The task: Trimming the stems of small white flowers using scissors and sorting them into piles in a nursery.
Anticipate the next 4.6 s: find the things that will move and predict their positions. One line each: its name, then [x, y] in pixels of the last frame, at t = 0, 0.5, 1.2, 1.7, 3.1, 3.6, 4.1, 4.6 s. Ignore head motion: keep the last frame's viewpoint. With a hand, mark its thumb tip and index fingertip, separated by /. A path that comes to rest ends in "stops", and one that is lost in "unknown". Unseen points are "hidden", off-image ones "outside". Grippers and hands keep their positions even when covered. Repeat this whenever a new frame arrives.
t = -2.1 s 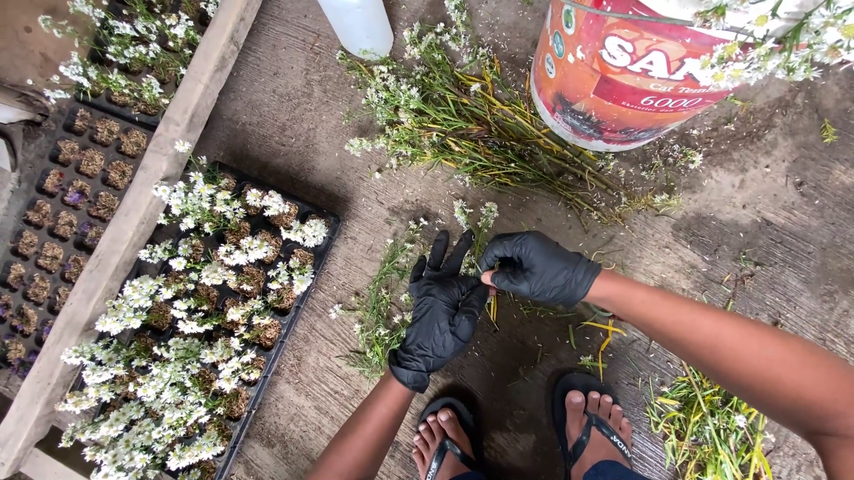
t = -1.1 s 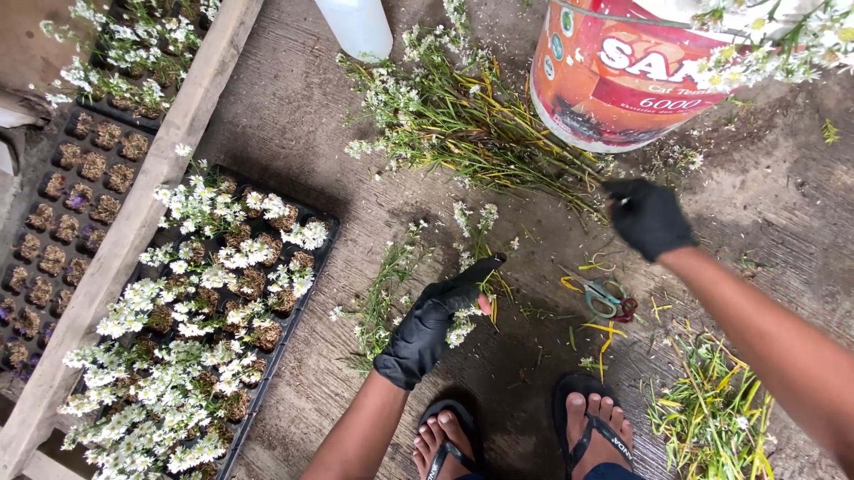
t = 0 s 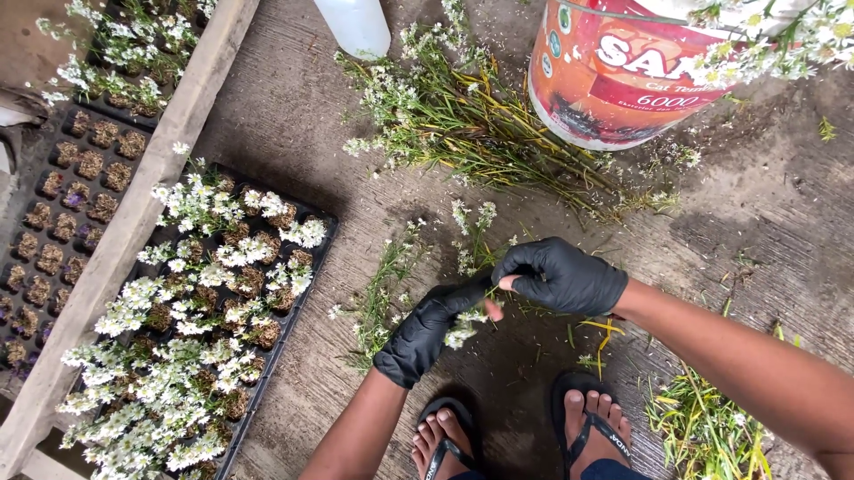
short sprig with dense white flowers: [468, 321] [453, 288] [402, 259] [364, 286] [338, 298] stops
left hand: [480, 289]/[501, 293] [372, 270]/[412, 254] [256, 396]/[289, 375] [243, 399]/[270, 379] [271, 376]/[293, 360] [370, 348]/[376, 335] [373, 340]/[395, 337] [396, 343]/[399, 338]
right hand: [499, 281]/[492, 279] [499, 261]/[493, 264] [437, 249]/[436, 252] [390, 269]/[400, 273] [392, 354]/[387, 347] [397, 377]/[392, 361] [405, 382]/[394, 368] [405, 382]/[410, 370]

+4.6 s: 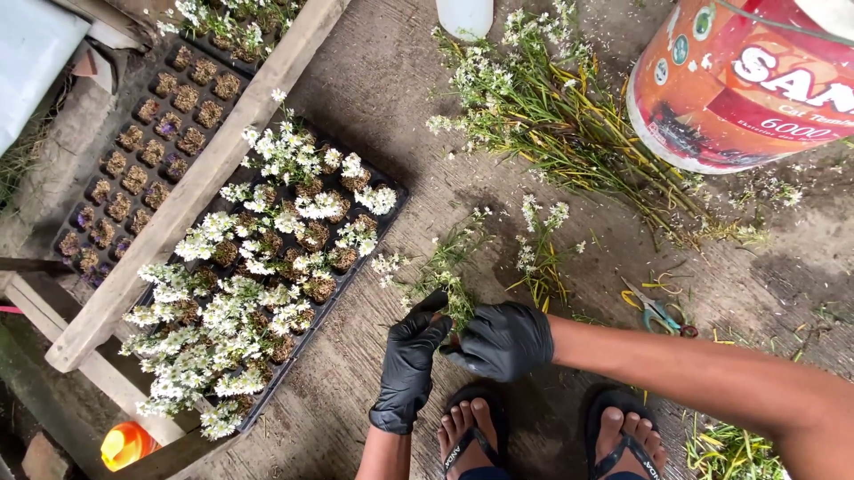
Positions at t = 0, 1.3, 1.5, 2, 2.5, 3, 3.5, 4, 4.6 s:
small sprig with few white buds: [455, 301] [461, 297] [468, 306] [462, 306] [462, 310] [452, 317] [459, 320] [458, 317] [461, 308]
left hand: [448, 319]/[453, 316] [450, 312]/[455, 297] [444, 304]/[454, 285] [451, 299]/[453, 289] [451, 298]/[451, 268] [444, 285]/[449, 265] [453, 286]/[461, 269] [442, 289]/[463, 269] [441, 297]/[463, 288]
right hand: [457, 358]/[462, 348] [471, 303]/[465, 297] [472, 304]/[467, 300] [470, 311]/[469, 309] [470, 317]/[466, 310] [488, 331]/[489, 329] [478, 339]/[471, 348] [471, 340]/[470, 345] [470, 335]/[489, 356]

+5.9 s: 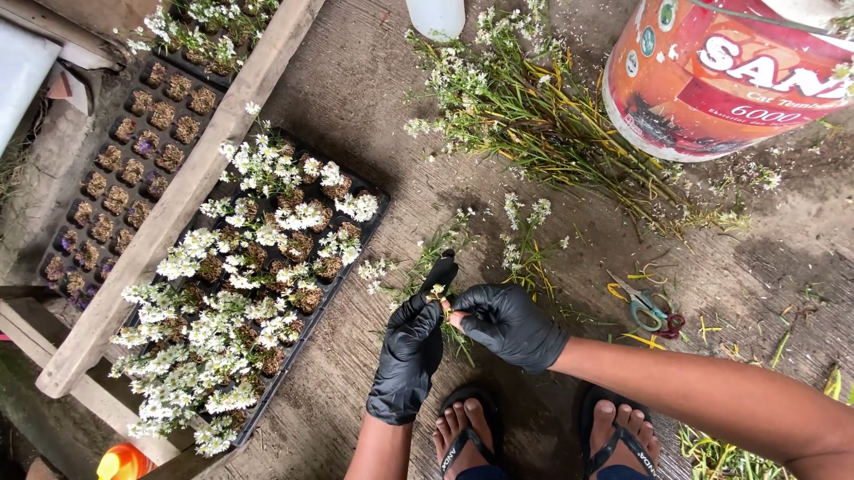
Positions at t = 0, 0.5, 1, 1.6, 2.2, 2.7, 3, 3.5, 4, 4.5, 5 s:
small sprig with few white buds: [447, 308] [447, 307] [449, 306] [437, 308] [472, 316] [487, 316] [478, 327] hidden hidden hidden hidden
left hand: [436, 307]/[446, 272] [434, 304]/[444, 269] [438, 305]/[447, 273] [428, 302]/[434, 270] [465, 303]/[463, 271] [437, 305]/[449, 281] [337, 331]/[346, 317] [319, 347]/[329, 340] [372, 353]/[365, 345] [410, 373]/[390, 356] [411, 373]/[393, 356]
right hand: [454, 317]/[449, 319] [454, 316]/[461, 326] [452, 314]/[447, 316] [527, 368]/[550, 368] [518, 358]/[506, 347] [498, 355]/[509, 369] [488, 347]/[513, 357] [441, 320]/[427, 310] [471, 339]/[481, 349] [475, 335]/[496, 341] [480, 328]/[501, 331]

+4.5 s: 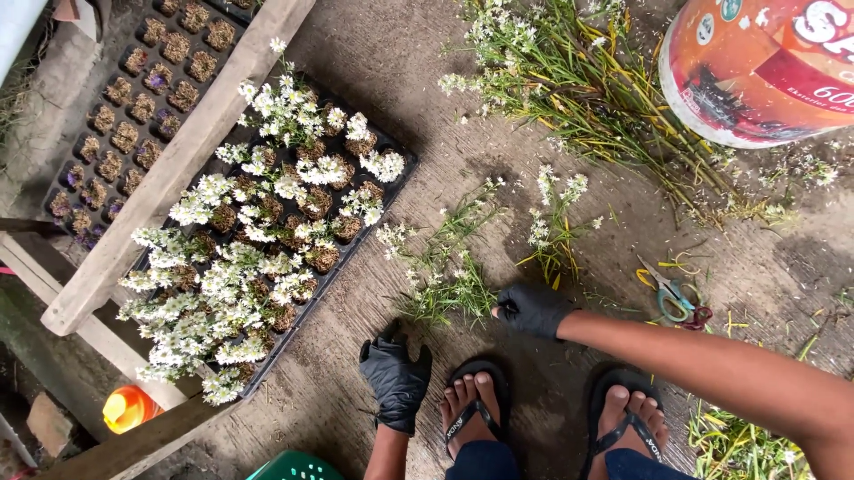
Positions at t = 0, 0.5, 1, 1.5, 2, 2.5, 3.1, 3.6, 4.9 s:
long thin stem with white flower tip: hidden hidden [474, 215] [467, 200] [520, 210] [532, 222] [535, 228] [535, 227] [557, 238]
left hand: [424, 344]/[406, 326] [426, 345]/[409, 326] [423, 344]/[411, 331] [419, 345]/[408, 333] [491, 279]/[494, 268] [568, 246]/[567, 228] [573, 223]/[573, 212] [559, 224]/[570, 204] [567, 207]/[589, 215]
right hand: [493, 313]/[515, 321] [498, 305]/[521, 311] [498, 259]/[515, 270] [491, 251]/[496, 262] [547, 281]/[549, 297] [574, 292]/[566, 287] [571, 296]/[565, 294] [581, 287]/[578, 277] [592, 298]/[571, 287]

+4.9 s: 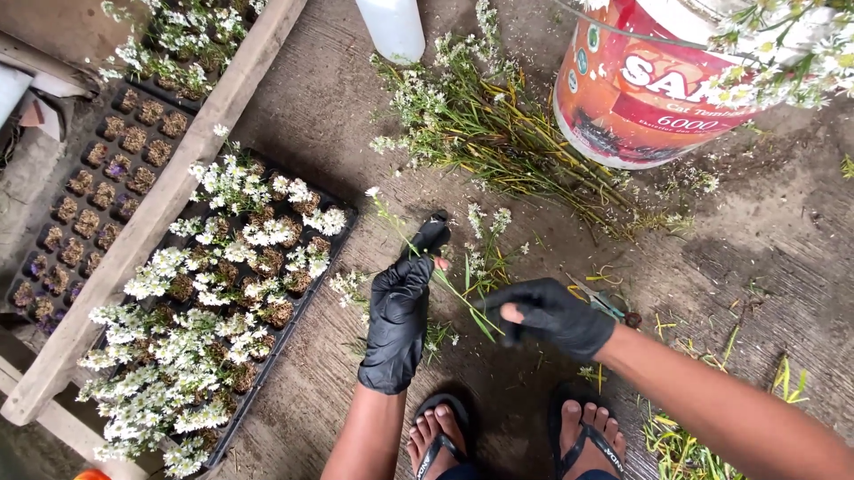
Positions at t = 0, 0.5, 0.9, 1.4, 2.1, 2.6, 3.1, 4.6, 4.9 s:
long thin stem with white flower tip: [435, 268] [423, 267] [432, 269] [436, 268] [442, 272] [451, 274] [455, 273] [462, 282] [463, 281]
left hand: [440, 242]/[457, 246] [426, 245]/[443, 248] [433, 242]/[448, 241] [458, 255]/[452, 254] [453, 250]/[462, 251] [460, 255]/[469, 257] [468, 252]/[475, 247] [480, 272]/[477, 262] [476, 268]/[477, 259]
right hand: [503, 318]/[487, 311] [516, 353]/[516, 356] [538, 327]/[531, 314] [478, 315]/[477, 300] [497, 309]/[480, 288] [479, 319]/[473, 317] [492, 296]/[486, 297] [482, 303]/[477, 288] [473, 299]/[472, 288]

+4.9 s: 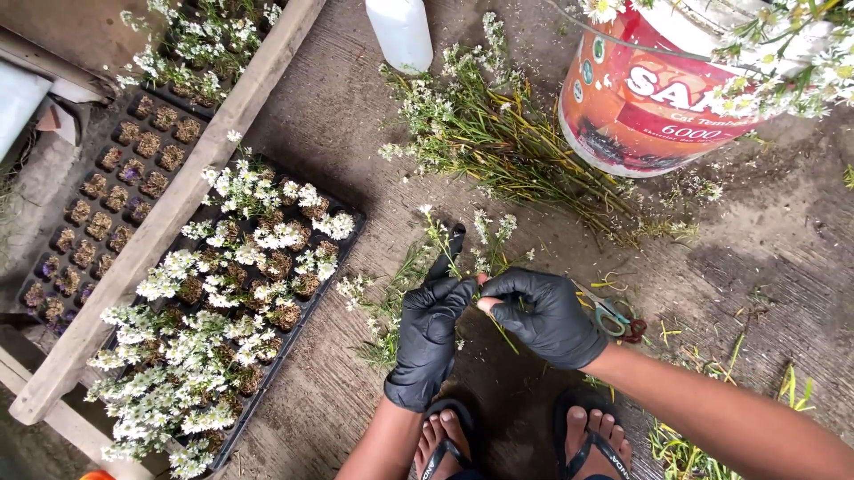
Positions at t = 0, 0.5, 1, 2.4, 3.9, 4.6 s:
left hand: [482, 271]/[483, 262] [481, 272]/[482, 260] [492, 282]/[490, 272] [470, 267]/[487, 255] [483, 283]/[490, 274] [454, 287]/[483, 278]
right hand: [478, 302]/[477, 292] [496, 297]/[492, 302] [495, 311]/[496, 307] [496, 324]/[491, 335] [491, 319]/[484, 295] [534, 337]/[521, 327]

